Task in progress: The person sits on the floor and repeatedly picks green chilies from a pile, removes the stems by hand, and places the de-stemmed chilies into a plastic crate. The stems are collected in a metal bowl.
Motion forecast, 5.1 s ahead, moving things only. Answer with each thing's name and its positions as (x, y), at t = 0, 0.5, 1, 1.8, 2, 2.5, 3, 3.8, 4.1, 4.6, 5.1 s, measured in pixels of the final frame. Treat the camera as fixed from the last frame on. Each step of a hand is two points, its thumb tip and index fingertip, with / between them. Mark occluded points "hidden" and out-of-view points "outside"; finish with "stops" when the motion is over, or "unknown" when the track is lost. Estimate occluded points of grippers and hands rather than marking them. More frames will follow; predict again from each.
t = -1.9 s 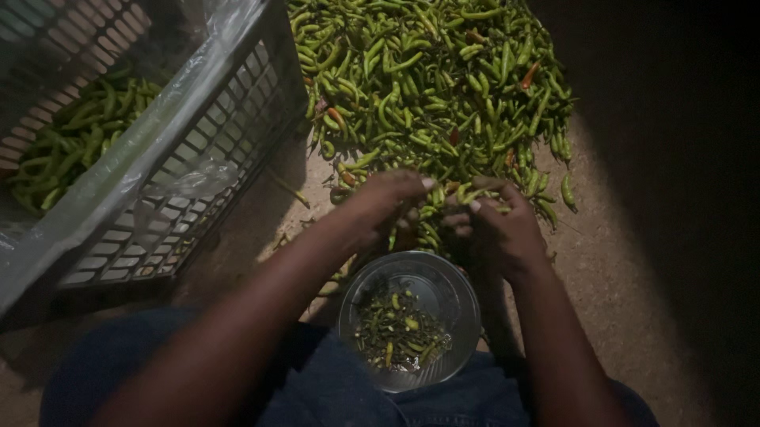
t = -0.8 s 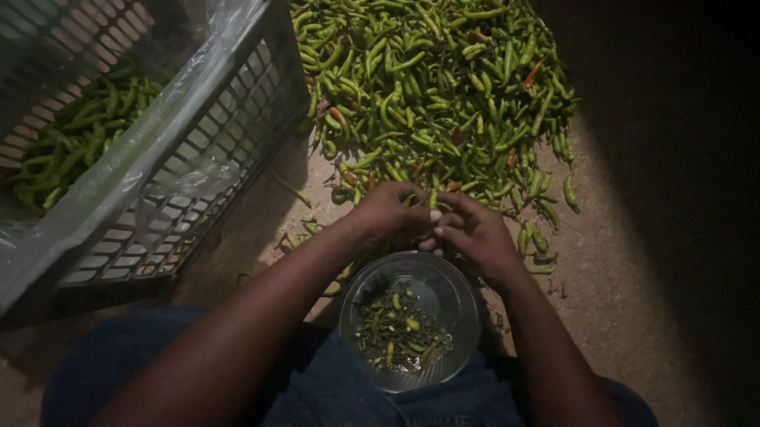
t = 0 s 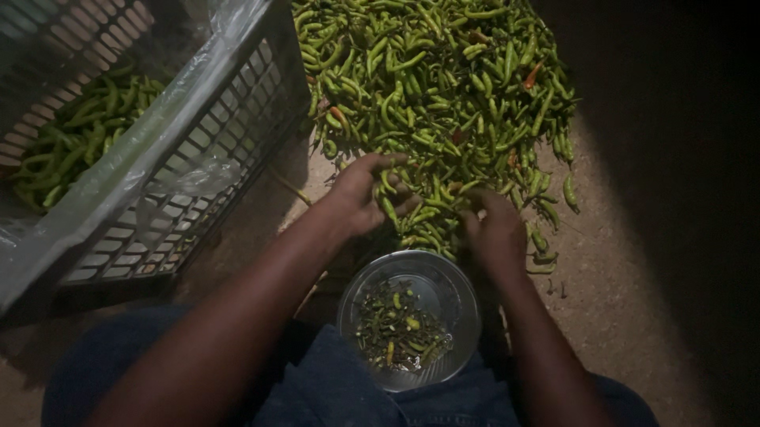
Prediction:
green chili: hidden hidden hidden hidden hidden hidden (409, 160) (439, 200) (442, 204) (438, 208) (446, 216)
left hand: (389, 164)/(404, 158) (378, 149)/(381, 146) (377, 198)/(396, 173) (429, 208)/(435, 180) (437, 213)/(439, 187) (421, 178)/(423, 145) (414, 177)/(421, 168) (438, 213)/(439, 208) (430, 215)/(432, 203) (432, 220)/(423, 218) (440, 230)/(437, 230)
right hand: (465, 210)/(470, 193) (426, 247)/(461, 193) (445, 247)/(457, 214) (476, 200)/(472, 200) (472, 207)/(472, 200) (492, 189)/(483, 191) (446, 224)/(448, 200) (462, 205)/(456, 202) (469, 211)/(473, 204) (454, 216)/(461, 209) (469, 208)/(467, 209)

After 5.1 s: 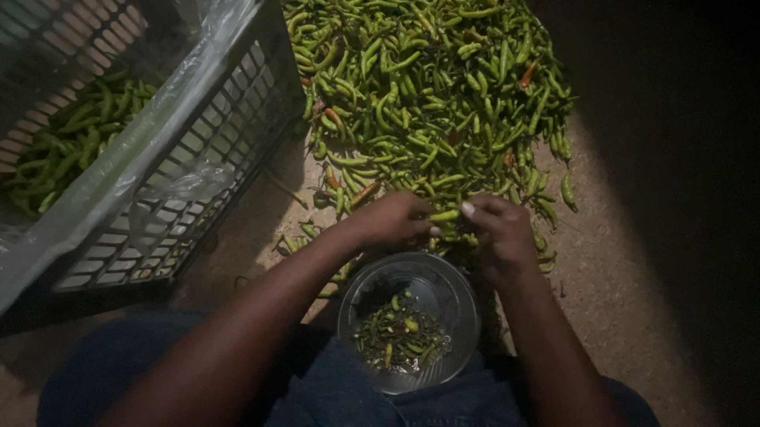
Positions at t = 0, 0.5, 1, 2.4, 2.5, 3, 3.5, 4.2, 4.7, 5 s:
handful of green chilies: hidden hidden hidden (467, 229) (496, 216) (486, 221) (499, 209) (490, 212) (481, 214) (482, 240)
green chili: hidden hidden hidden hidden hidden (427, 187) (427, 219) (440, 222) hidden hidden
left hand: (438, 231)/(436, 230) (438, 214)/(437, 224) (445, 228)/(437, 242) (424, 225)/(424, 186) (427, 226)/(421, 184) (443, 198)/(439, 199) (447, 237)/(445, 242) (441, 235)/(445, 246) (444, 228)/(442, 247) (423, 166)/(448, 198)
right hand: (467, 208)/(464, 209) (493, 197)/(497, 179) (465, 191)/(443, 173) (463, 211)/(473, 219) (476, 193)/(486, 209) (508, 185)/(494, 193) (469, 206)/(470, 199) (456, 213)/(454, 216) (448, 211)/(444, 213) (481, 194)/(480, 198)

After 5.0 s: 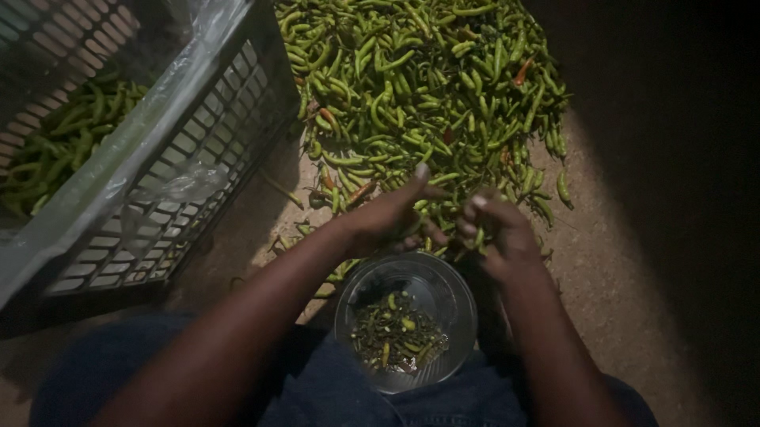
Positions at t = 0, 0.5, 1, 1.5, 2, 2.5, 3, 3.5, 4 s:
handful of green chilies: (479, 238) (485, 208) (470, 213) (490, 206) (497, 206) (484, 205) (453, 222) (476, 212) (488, 203)
left hand: (418, 165)/(445, 196) (421, 168)/(452, 202) (439, 204)/(441, 200) (434, 210)/(438, 212) (437, 210)/(439, 206) (442, 217)/(440, 196) (412, 160)/(429, 161) (439, 225)/(438, 233) (421, 189)/(418, 191)
right hand: (477, 193)/(476, 196) (452, 210)/(453, 208) (446, 221)/(449, 226) (457, 209)/(458, 208) (468, 197)/(472, 211) (454, 212)/(458, 201) (419, 229)/(420, 219) (459, 205)/(471, 203) (464, 198)/(471, 190)

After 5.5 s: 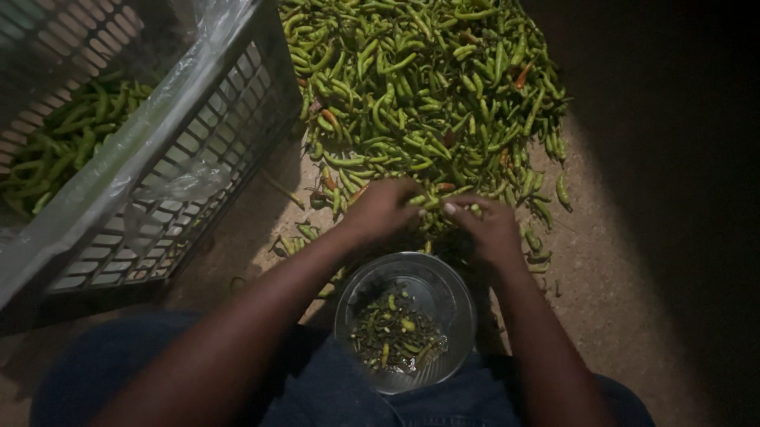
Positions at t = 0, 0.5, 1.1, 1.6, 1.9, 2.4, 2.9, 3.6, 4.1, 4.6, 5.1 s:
handful of green chilies: (418, 200) (426, 212) (424, 204) (427, 196) (427, 191) (420, 194) (418, 184) (398, 178) (414, 189) (400, 175) (409, 193)
left hand: (421, 212)/(419, 196) (425, 222)/(427, 209) (427, 216)/(424, 199) (427, 208)/(435, 208) (442, 196)/(442, 203) (428, 204)/(423, 212) (430, 190)/(443, 194) (418, 193)/(415, 187) (435, 201)/(430, 207) (422, 177)/(427, 187) (432, 208)/(432, 208)
right hand: (448, 208)/(446, 202) (447, 217)/(450, 214) (446, 211)/(447, 205) (462, 209)/(456, 211) (459, 208)/(456, 209) (445, 215)/(444, 208) (485, 193)/(478, 201) (453, 219)/(460, 207) (446, 217)/(443, 212) (457, 239)/(460, 217) (457, 208)/(460, 196)

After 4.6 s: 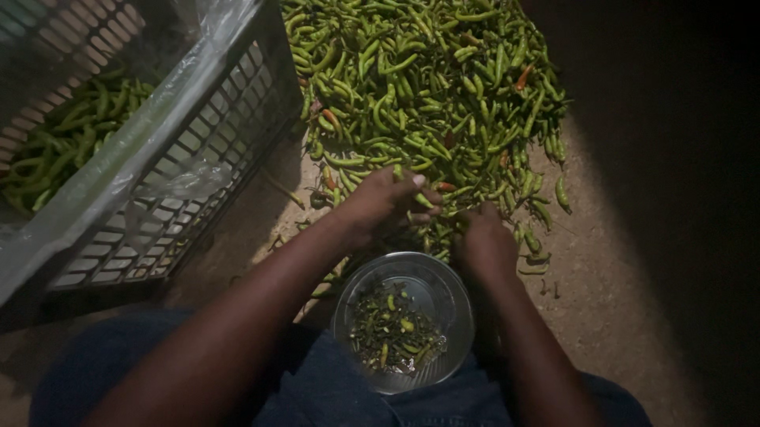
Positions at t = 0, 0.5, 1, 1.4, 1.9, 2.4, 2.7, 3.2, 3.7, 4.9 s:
handful of green chilies: (474, 211) (481, 206) (467, 216) (473, 213) (452, 228) (430, 286) (502, 213) (492, 205) (465, 218) (462, 220)
handful of green chilies: (400, 176) (408, 194) (398, 181) (407, 193) (411, 199) (392, 177) (388, 173) (411, 188) (413, 207) (376, 170)
left hand: (422, 178)/(427, 188) (432, 209)/(432, 209) (425, 187)/(428, 189) (436, 216)/(431, 211) (430, 230)/(419, 222) (415, 182)/(411, 192) (415, 181)/(406, 181) (433, 205)/(431, 196) (435, 231)/(429, 233) (395, 187)/(388, 174)
right hand: (456, 241)/(459, 218) (456, 209)/(459, 197) (437, 220)/(433, 208) (442, 217)/(443, 208) (447, 226)/(451, 219) (415, 318)/(417, 306) (475, 214)/(485, 206) (470, 207)/(460, 205) (442, 227)/(444, 222) (453, 225)/(459, 205)

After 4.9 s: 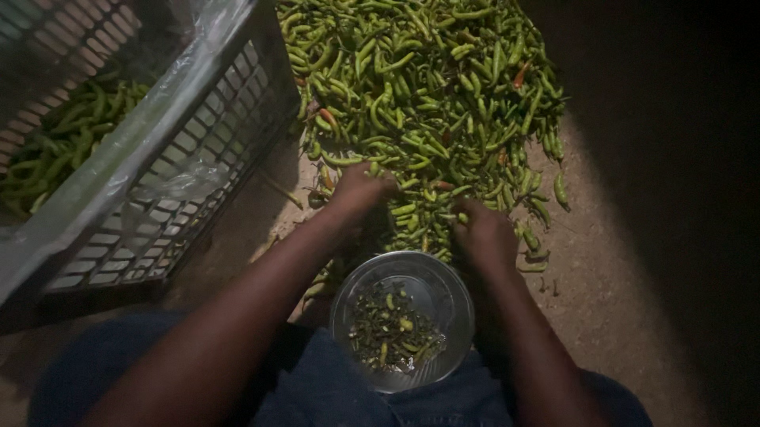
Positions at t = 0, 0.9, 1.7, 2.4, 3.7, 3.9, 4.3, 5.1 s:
handful of green chilies: (461, 218) hidden (456, 247) (476, 218) (444, 241) (468, 217) (465, 214) (471, 219)
handful of green chilies: (374, 170) (403, 185) (370, 145) (363, 168) (368, 166) (379, 182) (398, 209) (416, 213)
left hand: (394, 186)/(387, 173) (429, 197)/(433, 196) (388, 152)/(375, 144) (369, 176)/(366, 166) (380, 181)/(368, 158) (394, 200)/(384, 186) (404, 226)/(406, 199) (431, 232)/(420, 235)
right hand: (452, 224)/(458, 204) (475, 191)/(481, 188) (430, 273)/(436, 263) (445, 222)/(447, 223) (421, 253)/(423, 250) (442, 218)/(444, 215) (441, 218)/(444, 210) (463, 212)/(463, 214)

